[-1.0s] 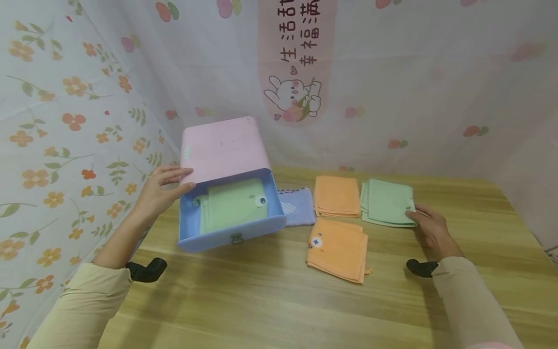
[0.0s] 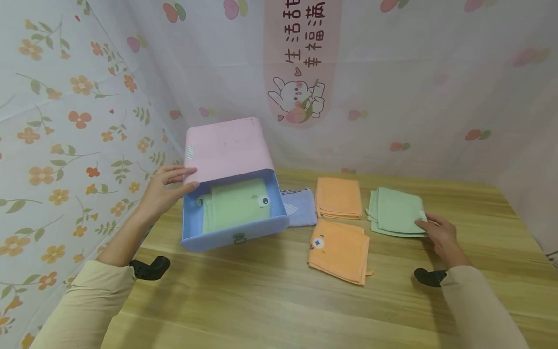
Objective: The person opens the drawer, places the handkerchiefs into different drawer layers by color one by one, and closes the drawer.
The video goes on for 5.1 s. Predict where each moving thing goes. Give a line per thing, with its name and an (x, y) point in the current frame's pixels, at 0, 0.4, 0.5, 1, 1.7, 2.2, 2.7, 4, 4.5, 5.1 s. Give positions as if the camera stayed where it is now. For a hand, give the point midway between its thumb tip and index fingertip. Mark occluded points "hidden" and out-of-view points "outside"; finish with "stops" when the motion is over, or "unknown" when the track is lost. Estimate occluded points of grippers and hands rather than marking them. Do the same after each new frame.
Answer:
green folded handkerchief: (398, 212) (403, 224) (405, 228) (410, 246) (413, 265) (412, 264) (412, 265) hidden (410, 230) (394, 208)
right hand: (423, 218) (430, 227) (431, 232) (440, 251) (446, 268) (441, 261) (435, 264) unknown

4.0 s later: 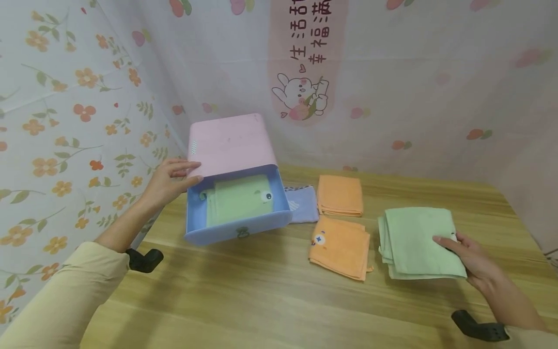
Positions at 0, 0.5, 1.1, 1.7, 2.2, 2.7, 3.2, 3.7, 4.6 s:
green folded handkerchief: hidden (412, 227) (397, 205) (365, 185) (326, 170) (296, 164) (264, 162) (239, 170) (240, 188)

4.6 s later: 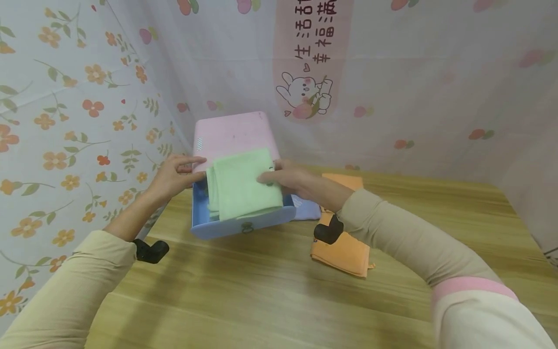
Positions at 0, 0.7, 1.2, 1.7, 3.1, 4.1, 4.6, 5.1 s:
right hand: (261, 177) (266, 186) (265, 192) (267, 191) (275, 170) (287, 149) (297, 168) (282, 212)

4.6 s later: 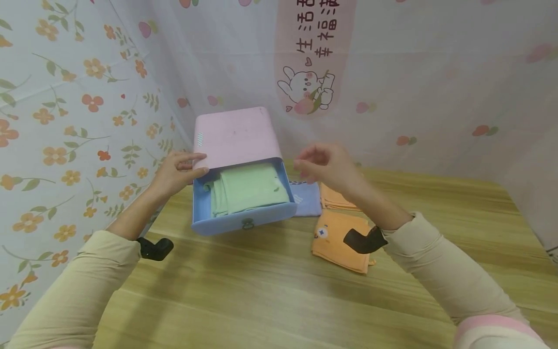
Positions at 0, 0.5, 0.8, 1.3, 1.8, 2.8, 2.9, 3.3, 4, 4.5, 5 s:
blue plastic drawer: (243, 199) (243, 199) (243, 199) (243, 199) (243, 199) (243, 198) (242, 197) (242, 192) (240, 186) (239, 179) (238, 175)
right hand: (298, 164) (283, 209) (267, 226) (256, 233) (253, 232) (251, 229) (250, 227) (250, 217) (248, 200) (246, 190) (245, 184)

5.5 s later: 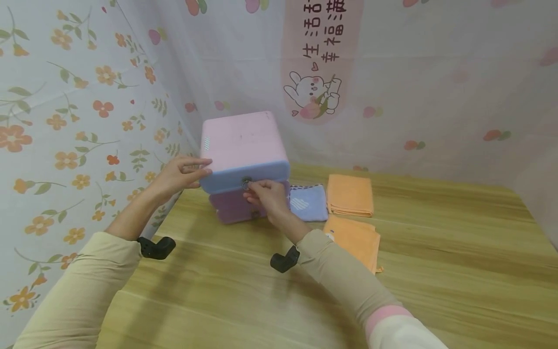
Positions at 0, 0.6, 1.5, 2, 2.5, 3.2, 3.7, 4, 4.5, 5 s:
purple plastic drawer: (245, 197) (245, 197) (245, 197) (247, 194) (248, 195) (251, 200) (254, 209) (254, 212) (254, 215) (254, 218)
right hand: (251, 186) (252, 186) (261, 200) (254, 202) (253, 201) (255, 209) (257, 227) (257, 235) (259, 244) (260, 249)

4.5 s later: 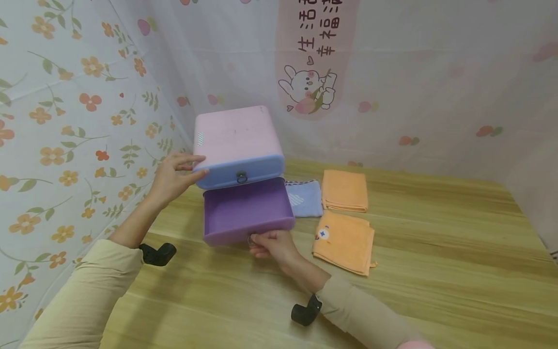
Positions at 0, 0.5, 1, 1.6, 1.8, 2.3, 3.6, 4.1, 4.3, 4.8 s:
right hand: (254, 241) (255, 246) (270, 247) (312, 228) (328, 218) (356, 210) (366, 225) stops

